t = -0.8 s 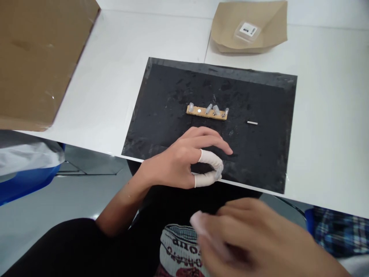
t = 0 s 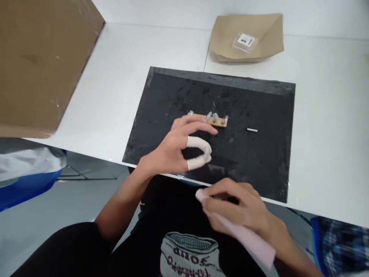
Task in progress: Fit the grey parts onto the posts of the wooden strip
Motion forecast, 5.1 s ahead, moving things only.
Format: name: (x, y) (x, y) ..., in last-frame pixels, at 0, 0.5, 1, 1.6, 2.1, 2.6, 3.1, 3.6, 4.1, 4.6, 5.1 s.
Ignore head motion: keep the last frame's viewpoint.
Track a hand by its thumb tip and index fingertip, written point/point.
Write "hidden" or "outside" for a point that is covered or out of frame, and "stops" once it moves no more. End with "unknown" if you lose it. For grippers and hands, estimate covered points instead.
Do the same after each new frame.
pink pen-shaped tool: (236, 229) (227, 204) (228, 199) (225, 200) (223, 200) stops
small grey cylindrical part: (208, 155) (197, 115) (199, 116) stops
left hand: (207, 153)/(206, 156) (195, 116)/(196, 118) (197, 117)/(197, 119) (197, 117)/(197, 118) (199, 123)/(202, 105) (201, 124)/(207, 104) (206, 121)/(212, 113) (208, 123)/(208, 115) (207, 130)/(214, 107) (204, 122)/(205, 117) (205, 122)/(205, 117)
right hand: (210, 204)/(200, 206) (207, 192)/(203, 191) (208, 189)/(204, 186) (205, 191)/(201, 187) stops

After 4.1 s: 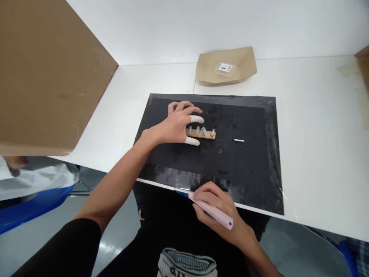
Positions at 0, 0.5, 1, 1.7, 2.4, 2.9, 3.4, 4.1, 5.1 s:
pink pen-shaped tool: (211, 210) (211, 210) (211, 210) (211, 211) (211, 210) (210, 211) (210, 211) (211, 210) (206, 222)
small grey cylindrical part: (198, 129) (197, 131) (197, 131) (197, 131) (198, 130) (197, 131) (197, 131) (179, 154) (178, 157)
left hand: (198, 143)/(203, 123) (195, 136)/(195, 132) (195, 136)/(196, 132) (194, 135)/(194, 133) (193, 135)/(194, 133) (194, 135)/(194, 134) (191, 134)/(194, 135) (176, 151)/(175, 155) (176, 158)/(178, 159)
right hand: (196, 203)/(192, 200) (196, 203)/(192, 200) (196, 204)/(192, 201) (196, 204)/(191, 201) (196, 203)/(191, 199) (195, 203)/(190, 200) (196, 204)/(191, 202) (196, 202)/(191, 200) (189, 210)/(186, 210)

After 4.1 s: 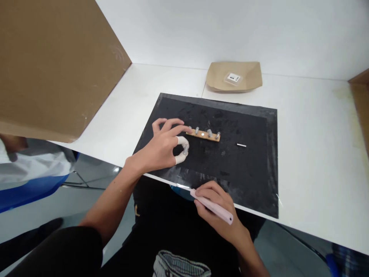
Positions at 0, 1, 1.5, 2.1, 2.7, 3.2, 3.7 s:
pink pen-shaped tool: (212, 206) (208, 217) (221, 198) (210, 214) (189, 244) hidden hidden
small grey cylindrical part: (186, 152) (183, 155) (182, 158) (189, 169) (203, 178) (210, 186) (210, 188)
left hand: (183, 148)/(182, 151) (181, 156)/(182, 157) (180, 157)/(182, 158) (190, 168)/(190, 169) (204, 175)/(202, 180) (208, 183)/(209, 188) (206, 184)/(207, 189)
right hand: (197, 198)/(194, 196) (191, 205)/(188, 204) (201, 186)/(200, 186) unknown

